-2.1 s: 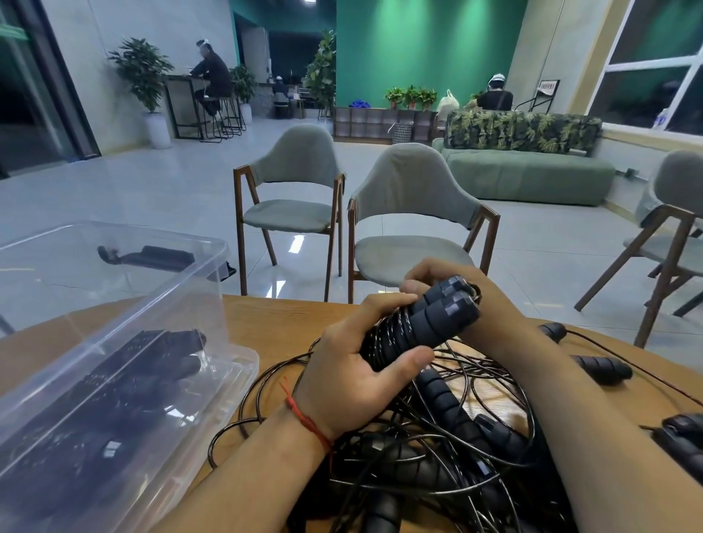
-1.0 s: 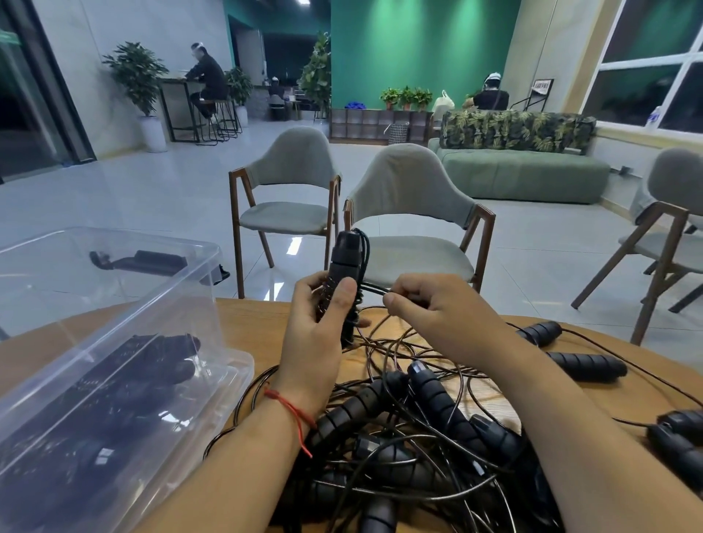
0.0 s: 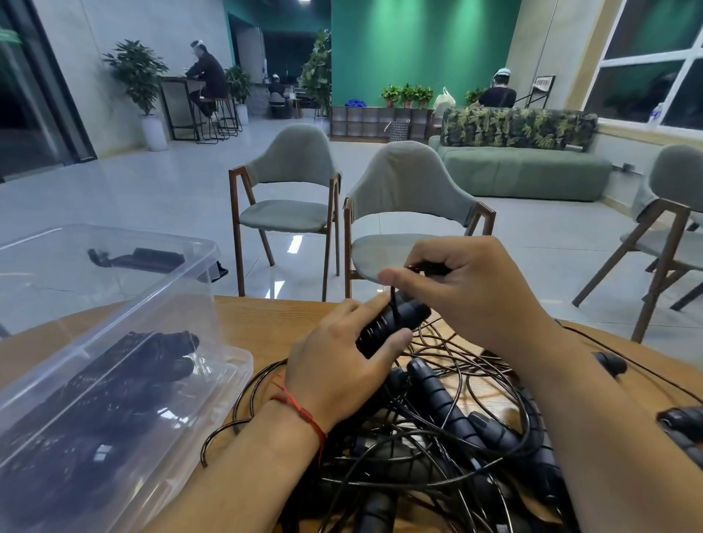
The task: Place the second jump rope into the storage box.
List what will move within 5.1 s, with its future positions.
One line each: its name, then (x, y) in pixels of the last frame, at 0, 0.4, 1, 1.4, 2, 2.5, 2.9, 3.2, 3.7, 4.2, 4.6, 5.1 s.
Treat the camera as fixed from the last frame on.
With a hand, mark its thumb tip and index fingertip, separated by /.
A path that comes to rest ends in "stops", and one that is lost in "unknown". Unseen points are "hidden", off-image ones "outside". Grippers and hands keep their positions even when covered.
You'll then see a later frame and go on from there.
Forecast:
black jump rope with foam handles: (390, 322) (416, 343) (393, 313) (329, 286) (339, 284) (362, 308) (398, 342) (396, 338) (369, 314) (357, 313) (362, 289) (344, 284)
left hand: (406, 328)/(390, 286) (426, 364)/(407, 295) (384, 323)/(388, 287) (308, 269)/(333, 272) (364, 296)/(328, 269) (383, 304)/(364, 275) (400, 324)/(394, 312) (398, 317)/(395, 309) (351, 282)/(369, 294) (350, 273)/(379, 295) (371, 285)/(366, 263) (365, 284)/(341, 256)
right hand: (387, 270)/(412, 289) (403, 275)/(422, 281) (402, 295)/(407, 313) (378, 295)/(369, 302) (379, 294)/(393, 311) (374, 292)/(371, 319) (413, 297)/(377, 299) (416, 296)/(385, 304) (388, 295)/(377, 292) (385, 280)/(377, 289) (381, 302)/(370, 285) (379, 287)/(357, 280)

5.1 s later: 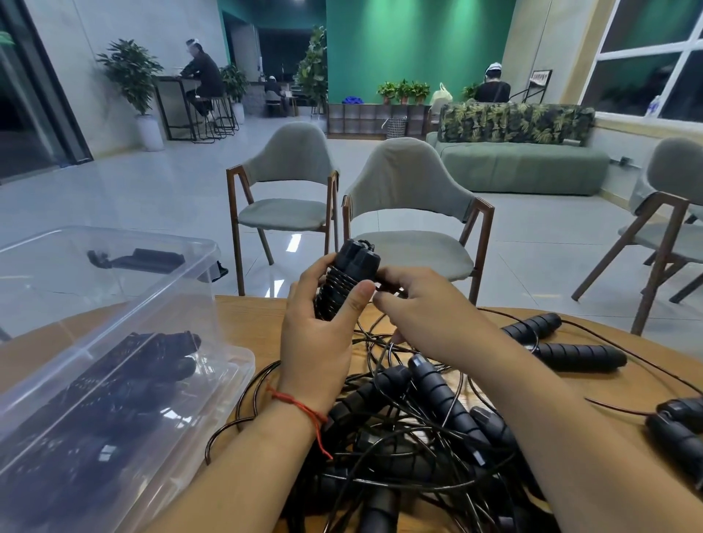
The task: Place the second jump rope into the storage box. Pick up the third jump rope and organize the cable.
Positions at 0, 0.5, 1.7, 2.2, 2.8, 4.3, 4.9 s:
black jump rope with foam handles: (345, 281) (351, 281) (327, 286) (359, 274) (353, 261) outside outside
left hand: (365, 281)/(341, 254) (336, 277)/(335, 247) (313, 267)/(321, 258) (334, 282)/(346, 250) (357, 269)/(360, 255) outside outside
right hand: (379, 284)/(358, 278) (366, 273)/(361, 280) (351, 314)/(352, 261) (352, 297)/(378, 243) (366, 271)/(349, 255) outside outside/(16, 467)

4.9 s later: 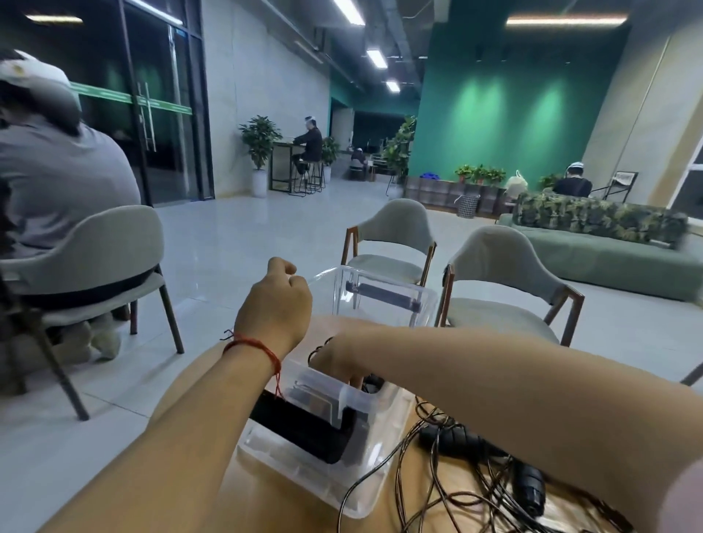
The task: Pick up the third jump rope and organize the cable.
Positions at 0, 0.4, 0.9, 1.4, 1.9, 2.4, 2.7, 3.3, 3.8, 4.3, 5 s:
black jump rope with foam handles: (322, 357) (334, 360) (351, 364) stops
black jump rope with foam handles: (495, 409) (495, 409) (495, 409) (495, 409) (547, 411) (520, 405) (541, 397) (570, 414) (556, 412) (555, 411) (446, 430)
left hand: (287, 275)/(292, 267) (292, 277)/(291, 266) (328, 279)/(333, 267) (493, 313)/(499, 306) (573, 419)/(572, 403) (615, 325)/(619, 329) (664, 231)/(672, 236) outside/(702, 265) (636, 194)/(657, 218) (686, 346)/(668, 378) (646, 179)/(660, 213)

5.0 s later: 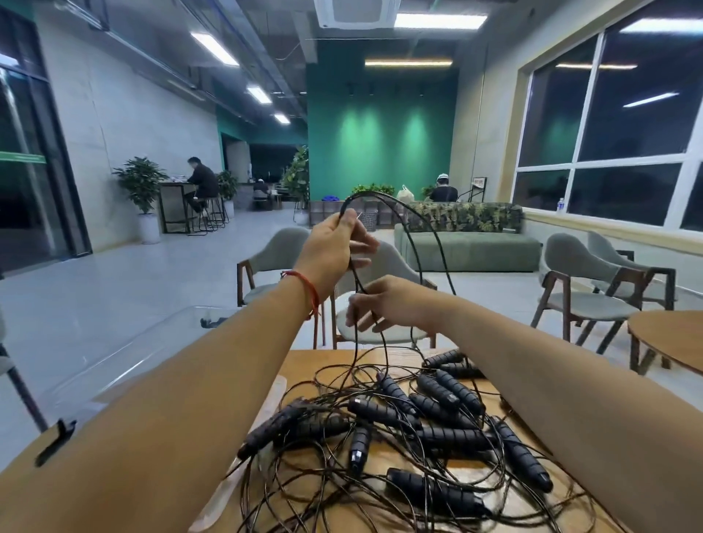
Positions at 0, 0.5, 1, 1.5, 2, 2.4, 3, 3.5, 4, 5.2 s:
black jump rope with foam handles: (275, 426) (284, 414) (313, 386) (367, 315) (363, 270) (324, 187) (338, 236) (333, 243) (356, 249) (340, 238)
left hand: (349, 212)/(364, 232) (359, 299)/(366, 327) (349, 205)/(360, 227) (376, 261)/(376, 258) (374, 292)/(377, 299) (334, 201)/(338, 215) (339, 242)/(345, 263) (336, 247)/(341, 266) (350, 255)/(360, 271) (336, 237)/(349, 251)
right hand: (350, 295)/(349, 316) (392, 197)/(377, 209) (320, 306)/(325, 312) (369, 209)/(358, 222) (403, 181)/(386, 191) (398, 245)/(406, 262) (407, 343)/(434, 338) (392, 264)/(392, 278) (385, 199)/(383, 213) (338, 316)/(348, 322)

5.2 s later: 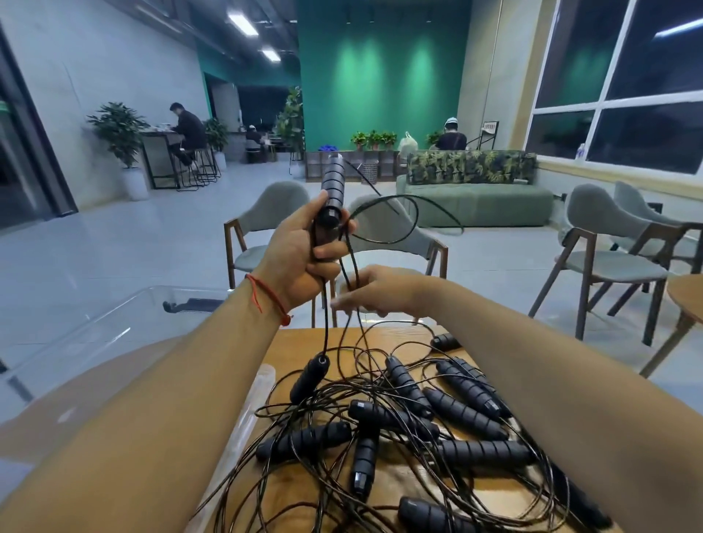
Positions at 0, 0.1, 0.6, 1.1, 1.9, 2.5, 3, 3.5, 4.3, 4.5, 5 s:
black jump rope with foam handles: (332, 198) (312, 185) (299, 192) (310, 250) (368, 307) (327, 333) (363, 317) (361, 316) (393, 319) stops
left hand: (326, 196)/(345, 217) (306, 184)/(326, 205) (301, 191)/(317, 212) (320, 251)/(326, 267) (329, 251)/(340, 250) (319, 203)/(333, 202) (370, 244)/(375, 280) (359, 260)/(371, 273) (361, 331)/(387, 359) (371, 335)/(384, 356) (392, 352)/(395, 363)
right hand: (332, 304)/(347, 312) (350, 326)/(373, 333) (415, 199)/(409, 202) (405, 296)/(406, 295) (352, 320)/(348, 306) (311, 357)/(315, 334) (352, 315)/(354, 309) (351, 305)/(352, 305) (388, 306)/(386, 310) (394, 304)/(394, 309) (388, 307)/(390, 301)

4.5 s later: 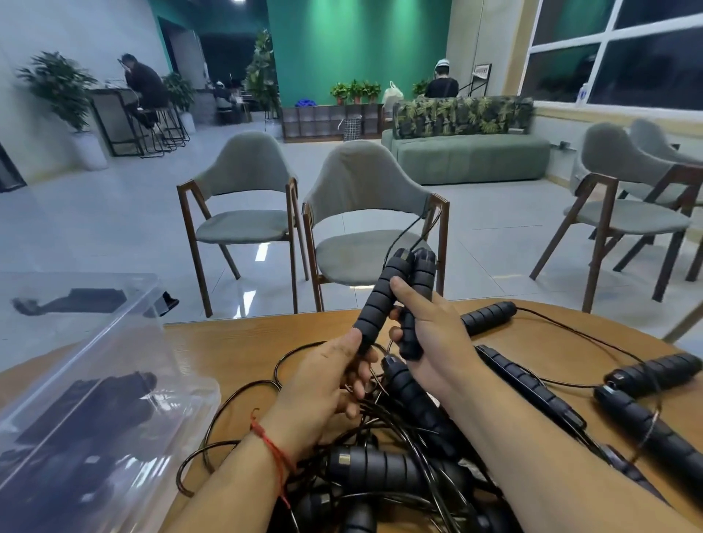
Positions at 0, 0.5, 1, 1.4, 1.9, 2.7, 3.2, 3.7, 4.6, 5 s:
black jump rope with foam handles: (398, 302) (396, 300) (395, 301) (378, 312) (371, 314) (370, 311) (369, 318) (344, 319) (280, 306) (279, 321)
left hand: (359, 333)/(380, 361) (393, 359)/(398, 373) (398, 366)/(387, 365) (362, 341)/(363, 327) (354, 332)/(365, 320) (352, 335)/(366, 319) (357, 340)/(367, 328) (340, 363)/(323, 310) (308, 318)/(313, 291) (296, 324)/(308, 294)
right hand: (392, 281)/(392, 288) (383, 287)/(386, 276) (377, 292)/(385, 285) (374, 292)/(367, 291) (390, 282)/(371, 285) (385, 284)/(370, 282) (364, 308)/(364, 297) (328, 327)/(339, 345) (371, 304)/(380, 338) (340, 348)/(352, 375)

